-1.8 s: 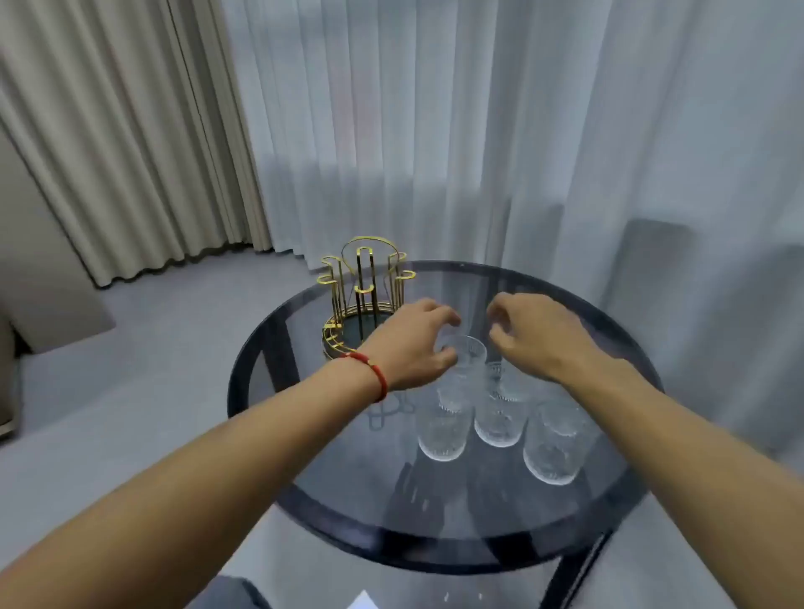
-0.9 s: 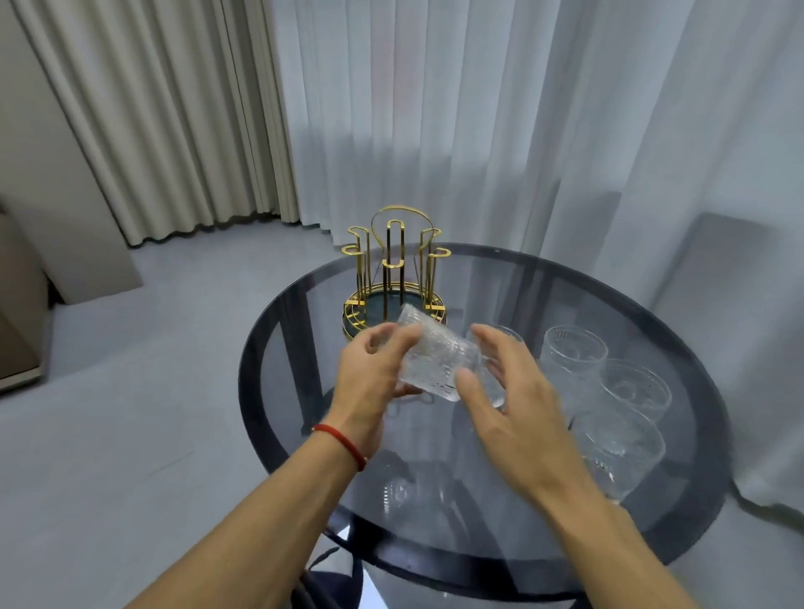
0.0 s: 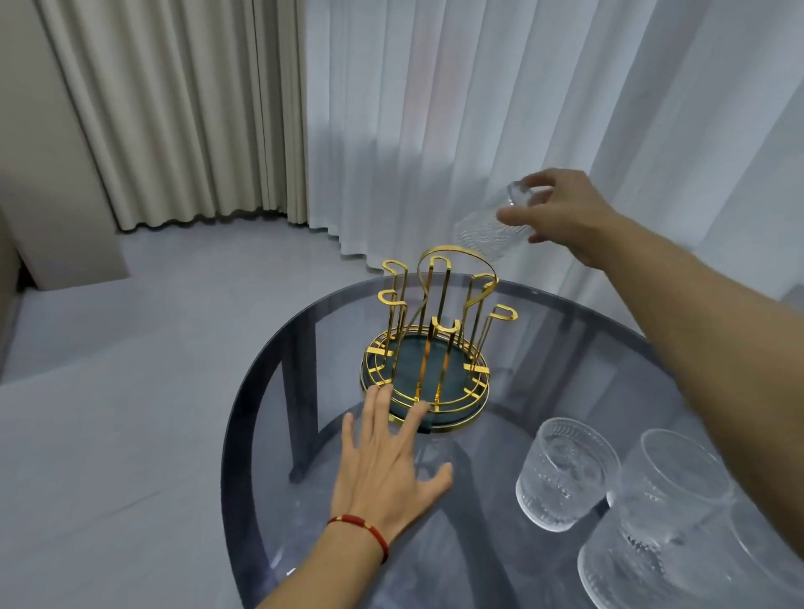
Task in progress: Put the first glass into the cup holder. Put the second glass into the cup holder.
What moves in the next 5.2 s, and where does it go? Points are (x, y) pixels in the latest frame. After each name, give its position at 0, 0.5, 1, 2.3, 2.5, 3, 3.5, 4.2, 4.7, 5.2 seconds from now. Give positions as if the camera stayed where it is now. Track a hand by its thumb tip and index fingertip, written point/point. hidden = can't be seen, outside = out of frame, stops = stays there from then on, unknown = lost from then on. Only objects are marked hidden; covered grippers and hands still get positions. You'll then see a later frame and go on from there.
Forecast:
clear ribbed drinking glass: (495, 224) (440, 279) (437, 287) stops
clear ribbed drinking glass: (565, 475) (565, 475) (565, 475) (521, 441) (499, 434) (502, 399) (439, 189) (392, 283) (388, 294) (391, 296)
left hand: (450, 458)/(426, 403) (452, 464)/(427, 402) (451, 463)/(428, 405) (576, 526)/(505, 404) (529, 471)/(477, 406) (455, 420)/(460, 416) (428, 452)/(425, 399) (425, 450)/(422, 396) (422, 448)/(423, 398) (423, 457)/(425, 402)
right hand: (498, 218)/(520, 184) (445, 275)/(426, 241) (448, 281)/(422, 251) (510, 475)/(558, 387) (504, 439)/(548, 358) (552, 366)/(541, 354) (447, 136)/(480, 141) (372, 255)/(395, 244) (382, 288)/(388, 244) (511, 411)/(508, 363)

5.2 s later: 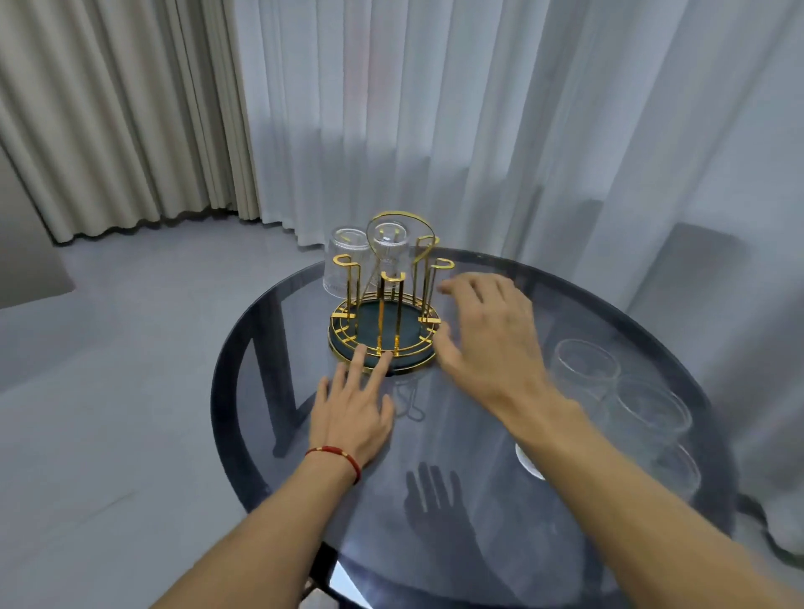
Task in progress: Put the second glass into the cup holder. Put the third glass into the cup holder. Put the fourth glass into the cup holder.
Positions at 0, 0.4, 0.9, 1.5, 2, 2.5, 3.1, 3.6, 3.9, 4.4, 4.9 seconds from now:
clear ribbed drinking glass: (670, 473) (670, 473) (667, 510) (546, 412) (518, 251) (447, 227) (428, 261) stops
clear ribbed drinking glass: (530, 461) (530, 461) (530, 461) (530, 461) (530, 461) (530, 461) (530, 461) (530, 461) (530, 461) (561, 430) (479, 367)
left hand: (389, 391)/(386, 347) (498, 428)/(491, 375) (596, 466)/(596, 442) (533, 391)/(505, 359) (411, 393)/(399, 348) (405, 390)/(395, 348) (403, 390)/(395, 348) (404, 390)/(391, 340) (448, 405)/(431, 346) (609, 450)/(555, 372) (476, 328)/(476, 338)
right hand: (448, 329)/(443, 294) (611, 475)/(678, 421) (624, 489)/(674, 446) (576, 406)/(570, 350) (530, 231)/(550, 203) (444, 206)/(463, 187) (425, 262)/(416, 225) (452, 256)/(451, 223) (509, 296)/(497, 272) (591, 365)/(575, 340) (508, 354)/(487, 363)

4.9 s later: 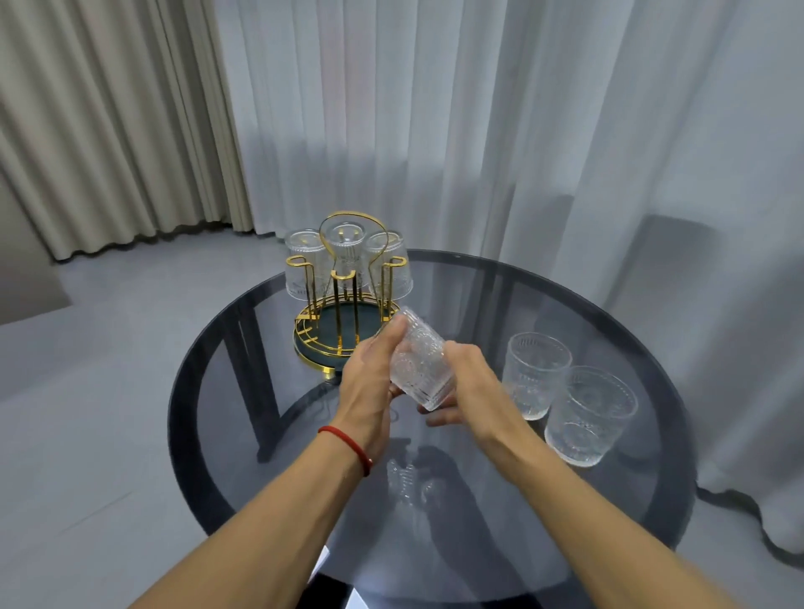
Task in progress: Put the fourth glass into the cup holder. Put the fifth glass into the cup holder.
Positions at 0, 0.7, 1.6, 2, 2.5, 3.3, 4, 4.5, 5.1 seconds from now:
clear ribbed drinking glass: (420, 359) (341, 233) (303, 289) (297, 290) (304, 289) stops
clear ribbed drinking glass: (589, 417) (589, 417) (589, 417) (589, 417) (589, 417) (616, 405) (420, 368) (406, 247) (376, 288)
left hand: (409, 319)/(418, 330) (356, 373)/(353, 350) (347, 381)/(350, 350) (353, 392)/(355, 360) (429, 403)/(438, 366) (520, 414)/(510, 383) (392, 343)/(405, 342) (384, 387)/(368, 342) (385, 389)/(368, 345)
right hand: (444, 344)/(431, 356) (337, 213)/(375, 187) (280, 274)/(305, 222) (288, 274)/(309, 245) (464, 379)/(464, 344) (578, 410)/(615, 360) (442, 350)/(445, 327) (409, 227)/(438, 199) (357, 274)/(391, 239)

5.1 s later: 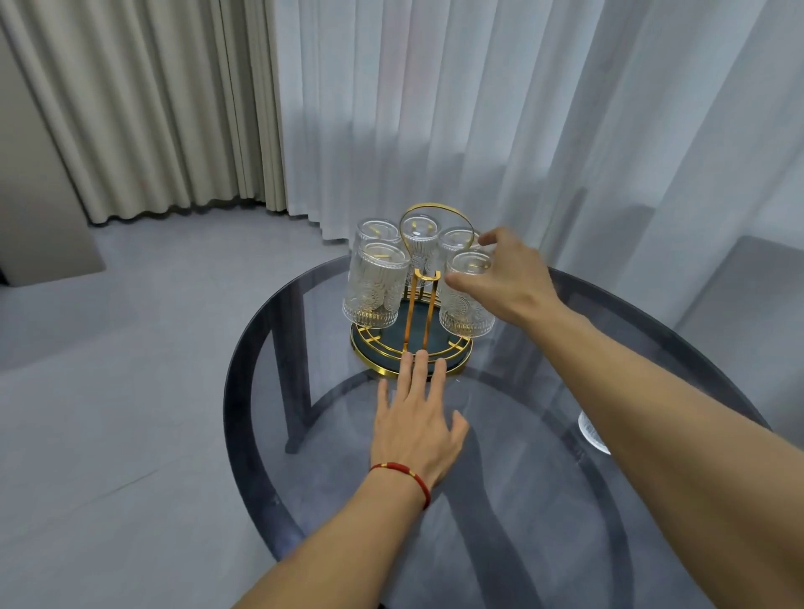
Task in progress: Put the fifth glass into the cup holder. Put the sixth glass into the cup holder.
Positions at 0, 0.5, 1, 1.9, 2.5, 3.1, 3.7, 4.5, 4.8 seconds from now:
clear ribbed drinking glass: (594, 433) (594, 433) (632, 408) (515, 338) (437, 267) (421, 304) (417, 306) (424, 304) (424, 304)
left hand: (457, 404)/(439, 352) (492, 410)/(490, 350) (543, 428)/(534, 373) (432, 361)/(429, 343) (445, 413)/(438, 355) (446, 414)/(437, 366) (445, 413)/(436, 371) (453, 409)/(437, 355) (451, 410)/(436, 356)
right hand: (443, 274)/(479, 239) (534, 336)/(547, 305) (602, 408)/(648, 384) (529, 326)/(538, 286) (429, 234)/(449, 199) (399, 271)/(413, 252) (417, 300)/(421, 268) (464, 275)/(481, 245) (474, 275)/(478, 256)

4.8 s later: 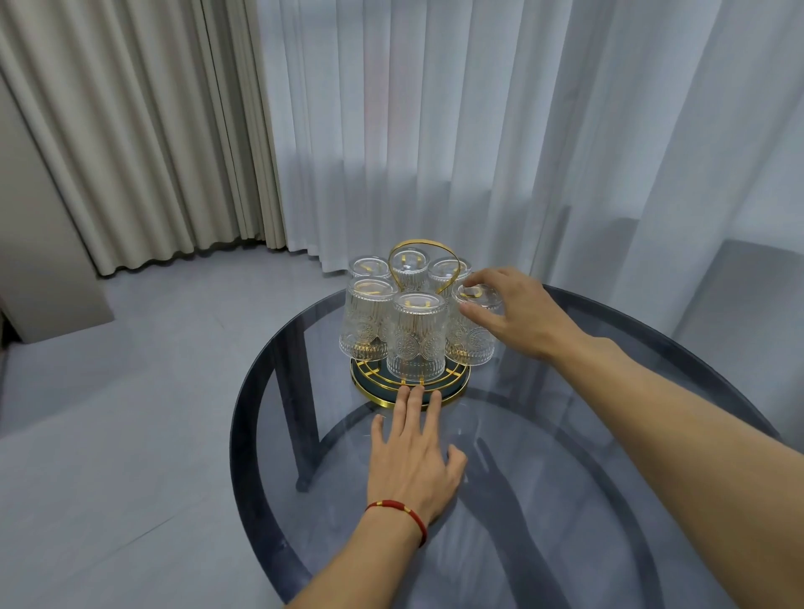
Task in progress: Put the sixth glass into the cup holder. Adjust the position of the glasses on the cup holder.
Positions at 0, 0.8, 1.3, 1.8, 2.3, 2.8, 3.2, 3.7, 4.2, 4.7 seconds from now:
clear ribbed drinking glass: (408, 270) (408, 270) (408, 270) (408, 270) (408, 270) (408, 270) (406, 268) (401, 264) (390, 260) (354, 248)
right hand: (461, 304)/(464, 285) (486, 306)/(482, 291) (454, 257)/(460, 228) (468, 250)/(453, 266) (475, 247)/(457, 264) (464, 215)/(443, 229) (409, 205)/(403, 249) (402, 198)/(403, 259) (396, 200)/(399, 258) (370, 206)/(369, 247)

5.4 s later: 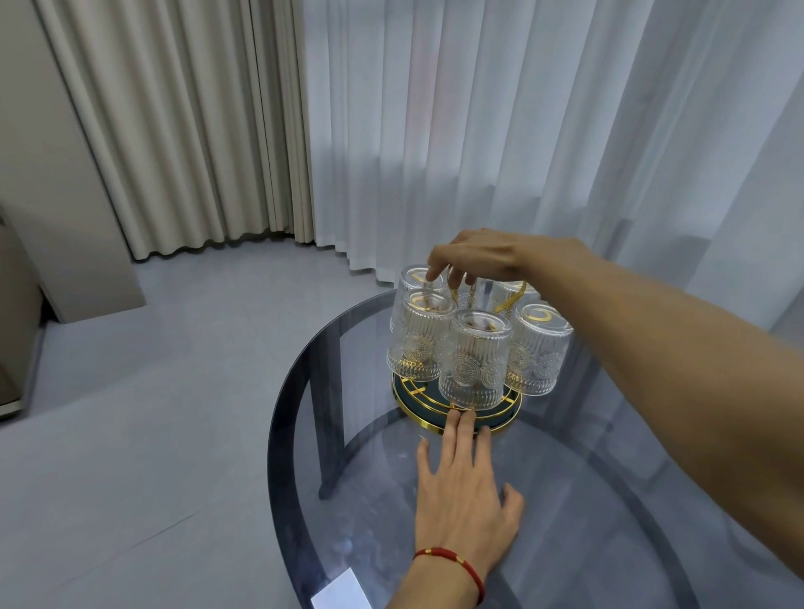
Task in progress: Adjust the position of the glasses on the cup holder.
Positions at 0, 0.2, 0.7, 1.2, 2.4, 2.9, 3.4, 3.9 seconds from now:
right hand: (429, 260)/(428, 284) (430, 261)/(430, 279) (432, 255)/(433, 271) (433, 249)/(434, 272) (400, 328)/(433, 294) (410, 339)/(428, 291) (465, 343)/(471, 307) (466, 360)/(470, 303)

